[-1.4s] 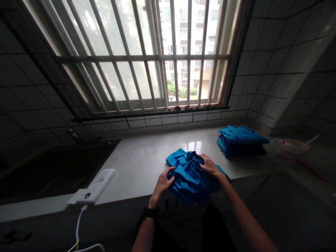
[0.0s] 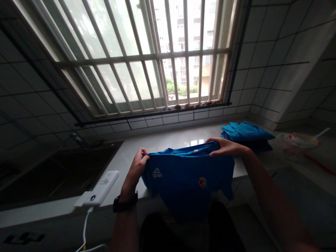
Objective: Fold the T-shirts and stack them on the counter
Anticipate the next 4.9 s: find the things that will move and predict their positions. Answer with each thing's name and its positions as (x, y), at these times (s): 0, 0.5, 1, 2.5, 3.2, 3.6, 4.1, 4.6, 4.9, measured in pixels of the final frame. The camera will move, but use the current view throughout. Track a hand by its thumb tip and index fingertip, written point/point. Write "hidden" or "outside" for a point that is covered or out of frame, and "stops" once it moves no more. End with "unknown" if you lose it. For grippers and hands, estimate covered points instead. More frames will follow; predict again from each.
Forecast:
blue T-shirt with white print: (187, 178) (188, 179) (183, 178) (182, 173) stops
left hand: (149, 157)/(146, 156) (151, 153)/(151, 159) (170, 157)/(167, 151) (168, 157)/(162, 153) stops
right hand: (210, 154)/(206, 148) (213, 153)/(211, 152) (200, 155)/(196, 145) (188, 151)/(186, 146) (221, 149)/(221, 148) (212, 144)/(210, 141) (200, 162)/(200, 161) (195, 166)/(194, 158) (199, 150)/(198, 151)

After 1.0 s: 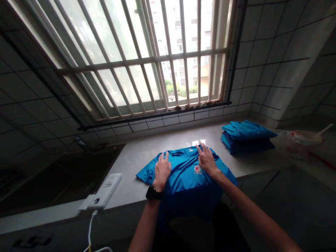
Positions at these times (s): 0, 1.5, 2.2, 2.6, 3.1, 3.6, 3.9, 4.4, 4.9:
right hand: (202, 155)/(196, 144) (189, 151)/(187, 146) (222, 148)/(222, 146) (213, 143)/(211, 140) (201, 162)/(201, 161) (197, 165)/(196, 158) (200, 149)/(199, 151) (196, 153)/(194, 153) (194, 161)/(194, 163)

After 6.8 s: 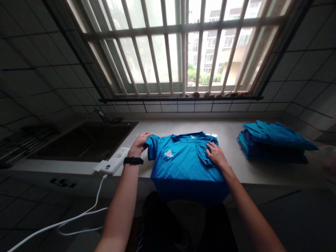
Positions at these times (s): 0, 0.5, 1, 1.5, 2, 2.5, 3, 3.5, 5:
blue T-shirt with white print: (187, 165) (192, 165) (192, 166) (190, 149) (188, 165) (188, 165) (187, 163) (188, 165) (194, 158)
left hand: (156, 134)/(155, 136) (182, 157)/(182, 150) unknown
right hand: (206, 149)/(205, 144) (206, 150)/(205, 145) (199, 141)/(202, 140) (214, 126)/(218, 125) (221, 180)/(216, 174) (222, 180)/(215, 168) (214, 161)/(213, 154) (212, 166)/(211, 165) (201, 185)/(194, 169)

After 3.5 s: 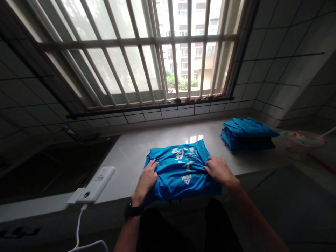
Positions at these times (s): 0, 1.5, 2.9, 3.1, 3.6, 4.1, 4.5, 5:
blue T-shirt with white print: (180, 171) (185, 162) (179, 157) (180, 163) (180, 170) (185, 161) (184, 162) (183, 164)
left hand: (155, 170)/(160, 162) (163, 192)/(174, 179) (180, 173)/(172, 170) (177, 180)/(174, 172) (167, 198)/(170, 176) (168, 159)/(165, 149) (176, 167)/(173, 158) (175, 169)/(170, 163)
right hand: (203, 167)/(202, 166) (195, 188)/(186, 173) (194, 157)/(188, 154) (193, 172)/(184, 166) (193, 188)/(185, 186) (200, 157)/(198, 153) (190, 172)/(188, 163) (190, 173)/(188, 164)

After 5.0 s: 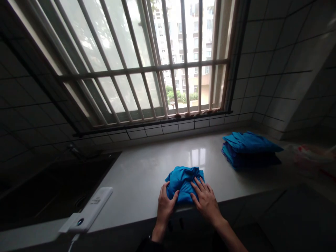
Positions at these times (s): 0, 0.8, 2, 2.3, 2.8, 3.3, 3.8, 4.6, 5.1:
blue T-shirt with white print: (184, 183) (175, 184) (141, 169) stops
blue T-shirt with white print: (251, 143) (251, 143) (251, 143) (251, 143) (249, 143) (225, 134) (191, 165) (186, 177) (185, 177)
left hand: (176, 189)/(170, 182) (161, 182)/(160, 175) (145, 175)/(151, 169) (143, 175)/(149, 170) (149, 174)/(152, 167) stops
right hand: (192, 193)/(190, 182) (193, 193)/(193, 179) (191, 196)/(190, 182) (199, 186)/(197, 176) (236, 143)/(239, 139) (223, 115)/(219, 113) (195, 136)/(196, 139) (200, 159)/(196, 151) (195, 171)/(197, 168)

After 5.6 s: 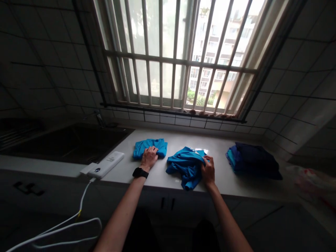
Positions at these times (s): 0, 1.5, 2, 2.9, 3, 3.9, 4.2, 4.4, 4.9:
blue T-shirt with white print: (187, 165) (192, 167) (191, 168) (195, 167) (194, 166) (197, 167) (194, 175) (185, 197) (182, 209)
left hand: (156, 155)/(158, 152) (166, 157)/(163, 156) (166, 157)/(163, 156) (165, 157)/(163, 156) (165, 157)/(163, 156) (187, 173)/(188, 167) (185, 185)/(185, 180) (177, 195)/(176, 188) unknown
right hand: (202, 160)/(199, 159) (209, 160)/(209, 153) (206, 165)/(206, 162) (209, 160)/(207, 157) (209, 161)/(208, 157) (202, 160)/(204, 156) (199, 160)/(199, 163) (195, 170)/(198, 172) (208, 159)/(211, 152)

